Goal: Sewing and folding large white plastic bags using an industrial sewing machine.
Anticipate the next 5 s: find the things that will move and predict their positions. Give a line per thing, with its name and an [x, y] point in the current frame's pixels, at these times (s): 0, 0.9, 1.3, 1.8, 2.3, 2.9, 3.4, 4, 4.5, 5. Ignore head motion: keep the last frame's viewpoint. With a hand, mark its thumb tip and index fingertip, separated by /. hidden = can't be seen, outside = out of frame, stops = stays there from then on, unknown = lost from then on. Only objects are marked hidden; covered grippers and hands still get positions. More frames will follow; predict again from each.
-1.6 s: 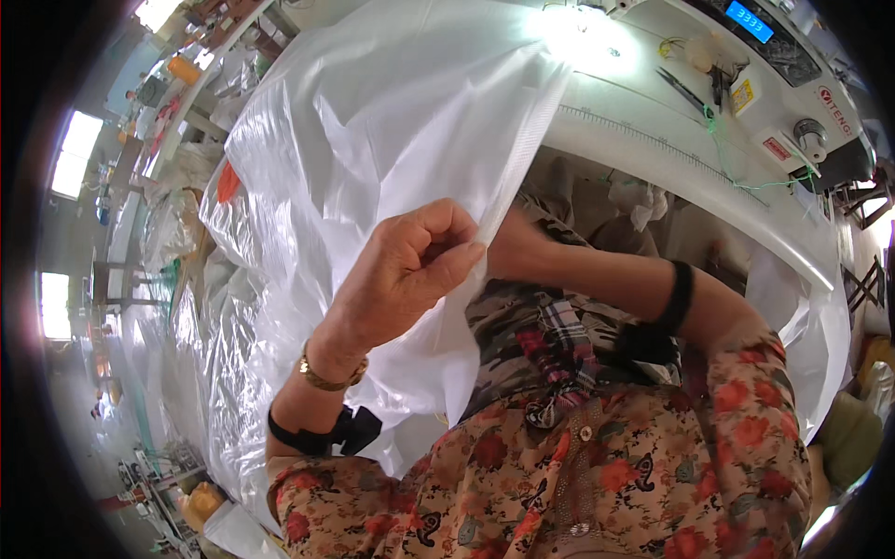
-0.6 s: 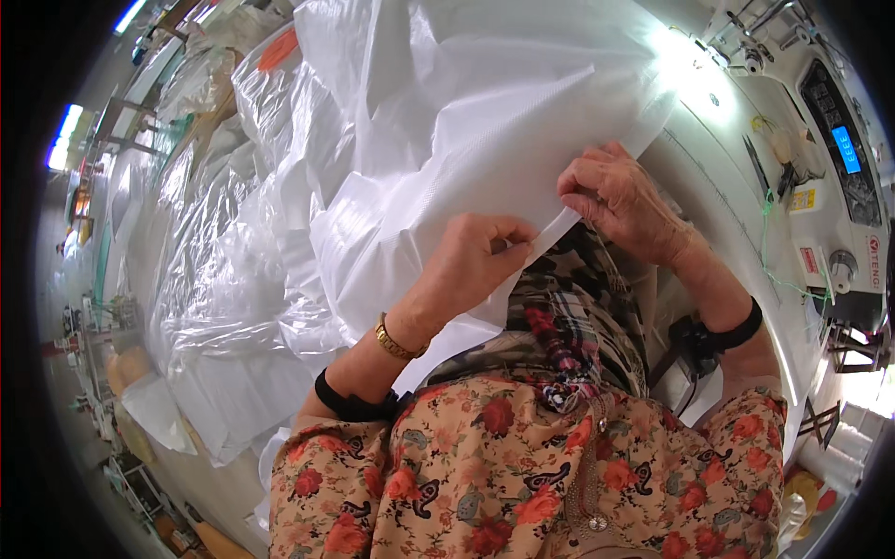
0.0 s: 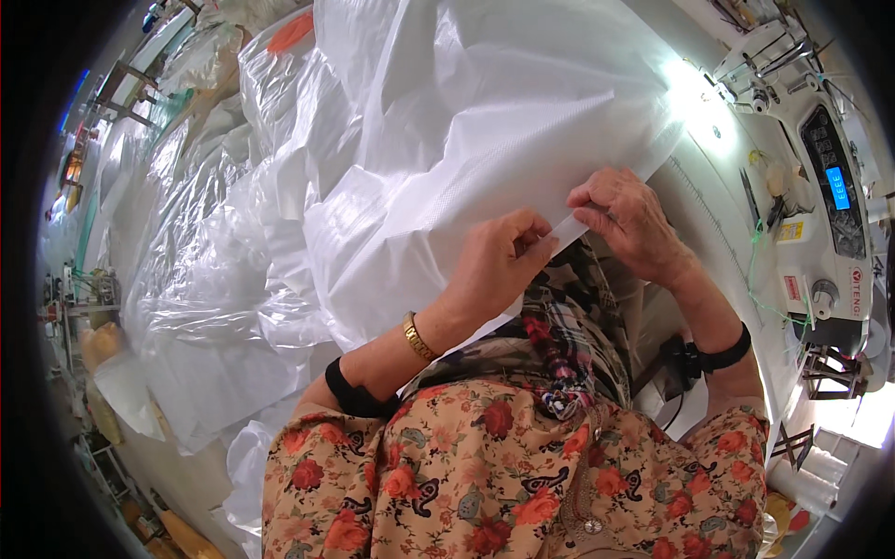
large white plastic bag: [468, 161] [468, 150] [478, 139] [486, 130] [489, 112] [496, 105] [520, 94] [532, 65] [531, 67] [516, 88]
left hand: [547, 243]/[547, 231] [555, 248]/[548, 230] [550, 237]/[551, 232] [556, 235]/[568, 212] [542, 219]/[548, 206] [534, 235]/[547, 222] [560, 248]/[572, 244] [637, 167]/[631, 164] [680, 132]/[680, 124] [544, 50]/[547, 24]
right hand: [584, 208]/[585, 201] [579, 224]/[591, 209] [577, 222]/[594, 216] [584, 204]/[604, 193] [628, 161]/[648, 149] [661, 132]/[677, 116] [664, 135]/[682, 124] [670, 135]/[681, 127] [684, 137]/[682, 125] [666, 164]/[678, 145]

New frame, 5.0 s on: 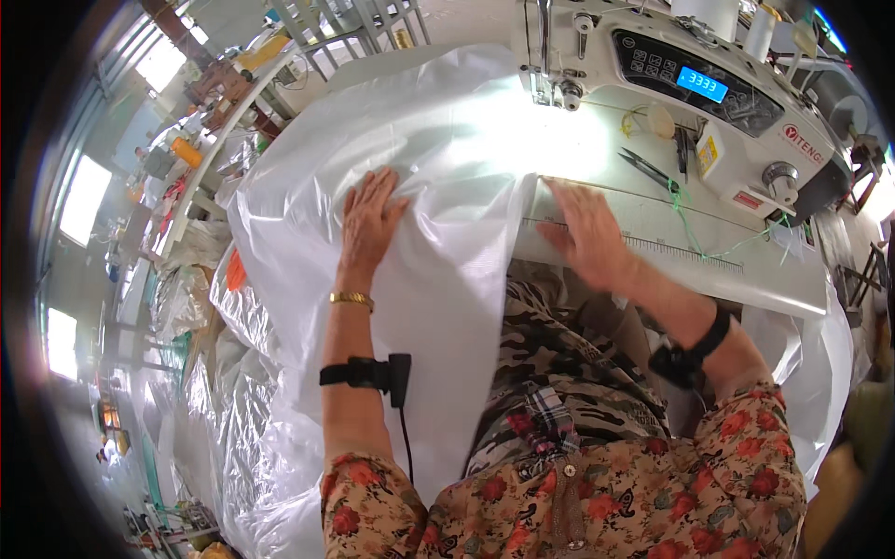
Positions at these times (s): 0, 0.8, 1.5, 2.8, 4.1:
large white plastic bag: [406, 245] [413, 234] [450, 265] [414, 261] [437, 299]
left hand: [402, 199]/[390, 174] [395, 184]/[387, 162] [396, 191]/[384, 167] [476, 343]/[457, 327] [478, 379]/[463, 379]
right hand: [546, 222]/[544, 195] [473, 285]/[470, 280] [600, 391]/[583, 370] [452, 366]/[450, 350] [516, 411]/[515, 420]

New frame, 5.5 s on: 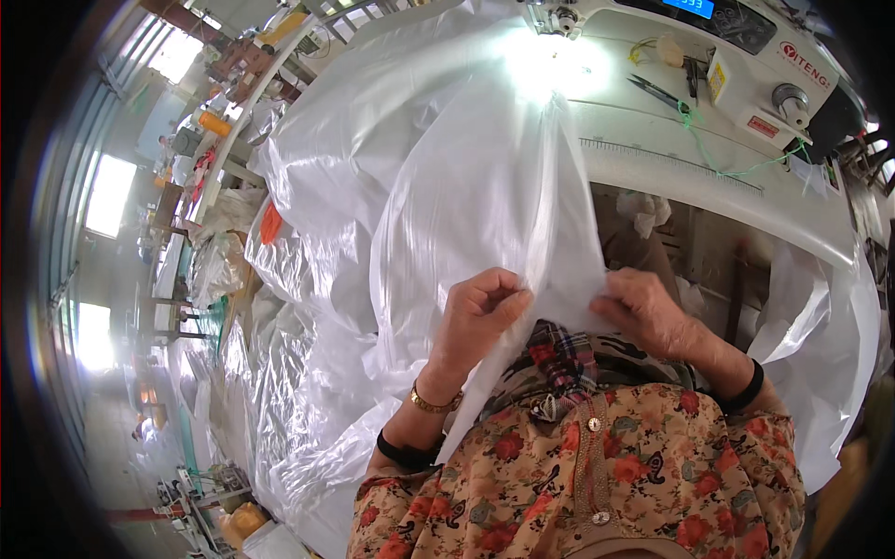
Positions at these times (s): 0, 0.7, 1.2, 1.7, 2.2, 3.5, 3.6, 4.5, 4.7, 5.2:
large white plastic bag: [441, 210] [439, 200] [408, 153] [406, 219] [407, 231] [436, 158] [435, 156] [412, 138] [413, 135] [427, 170]
left hand: [524, 293]/[526, 295] [487, 290]/[486, 293] [465, 267]/[467, 261] [488, 298]/[488, 293] [495, 282]/[489, 261] [520, 273]/[523, 269] [520, 268]/[522, 265] [542, 93]/[536, 97] [536, 122]/[527, 108] [423, 120]/[433, 120]
right hand: [599, 304]/[606, 299] [515, 325]/[529, 308] [407, 288]/[386, 275] [525, 211]/[532, 199] [523, 220]/[519, 205] [544, 124]/[553, 94] [543, 125]/[552, 93] [562, 116]/[552, 93] [562, 113]/[554, 92] [533, 199]/[528, 187]

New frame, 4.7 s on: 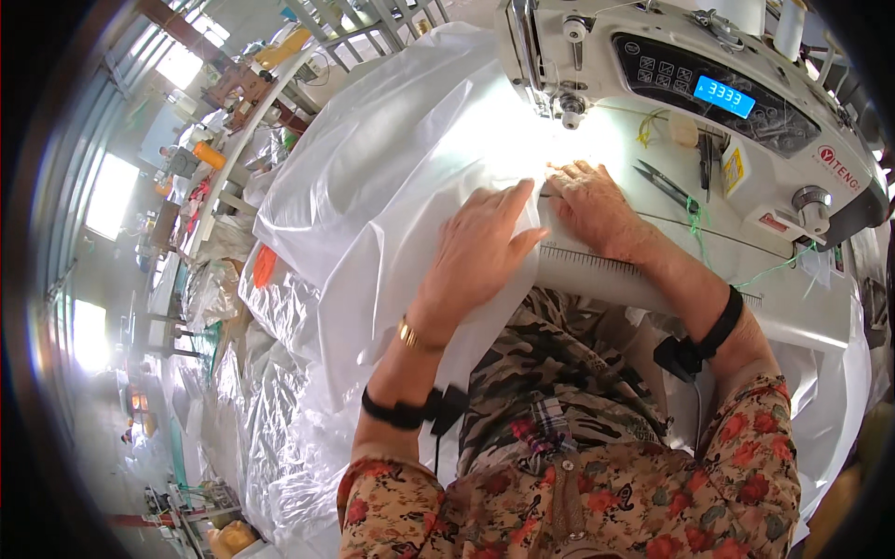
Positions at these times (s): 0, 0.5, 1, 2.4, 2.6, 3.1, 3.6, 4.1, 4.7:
large white plastic bag: [399, 231] [414, 261] [422, 268] [445, 301] [449, 299] [443, 281] [447, 285] [441, 287] [434, 279]
left hand: [529, 227]/[521, 205] [410, 210]/[421, 204] [421, 215]/[417, 200] [437, 275]/[429, 266] [443, 261]/[437, 261] [483, 321]/[471, 321] [506, 333]/[515, 334] [514, 326]/[511, 337] [493, 316]/[491, 329]
right hand: [560, 203]/[553, 176] [522, 307]/[518, 291] [449, 373]/[470, 374] [469, 341]/[489, 320] [484, 301]/[498, 276] [491, 410]/[505, 399] [494, 436]/[505, 428] [489, 439]/[507, 430] [511, 352]/[509, 365]

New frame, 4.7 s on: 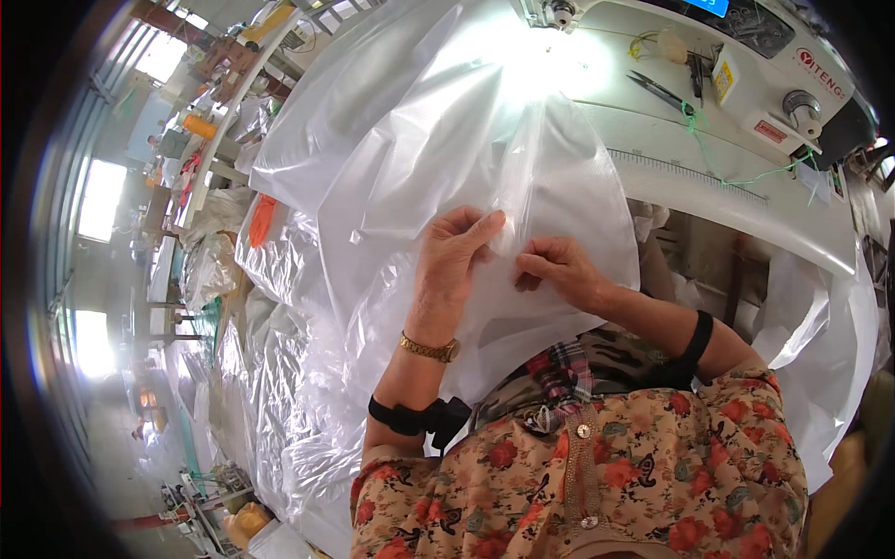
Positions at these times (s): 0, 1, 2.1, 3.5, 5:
large white plastic bag: [434, 182] [406, 192] [406, 134] [395, 215] [419, 151]
left hand: [497, 212]/[495, 227] [545, 223]/[532, 231] [481, 198]/[469, 196] [494, 249]/[489, 212] [528, 204]/[523, 198]
right hand: [518, 257]/[516, 274] [555, 283]/[571, 275] [417, 287]/[420, 279] [516, 199]/[507, 188] [540, 113]/[554, 85]

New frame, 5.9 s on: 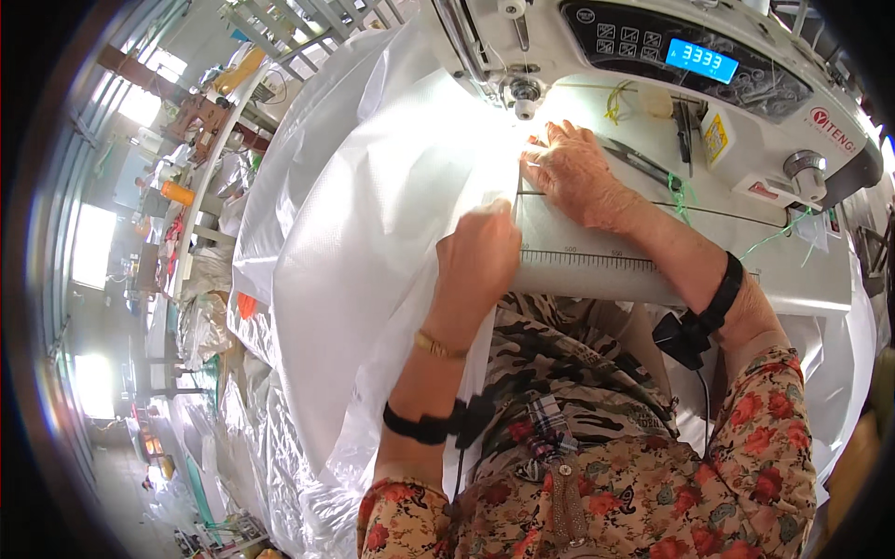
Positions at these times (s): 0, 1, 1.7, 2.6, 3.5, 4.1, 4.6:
large white plastic bag: [364, 259] [374, 219] [418, 288] [402, 277] [374, 305] [384, 312] [418, 327]
left hand: [508, 222]/[505, 218] [503, 180]/[497, 173] [223, 163]/[234, 146] [299, 338]/[303, 334] [359, 401]/[353, 381] [517, 400]/[511, 378] [371, 367]/[361, 339]
right hand: [533, 172]/[527, 157] [518, 175]/[522, 157] [550, 172]/[545, 152] [543, 144]/[542, 136] [496, 357]/[490, 348] [483, 353]/[496, 354] [562, 419]/[526, 391]

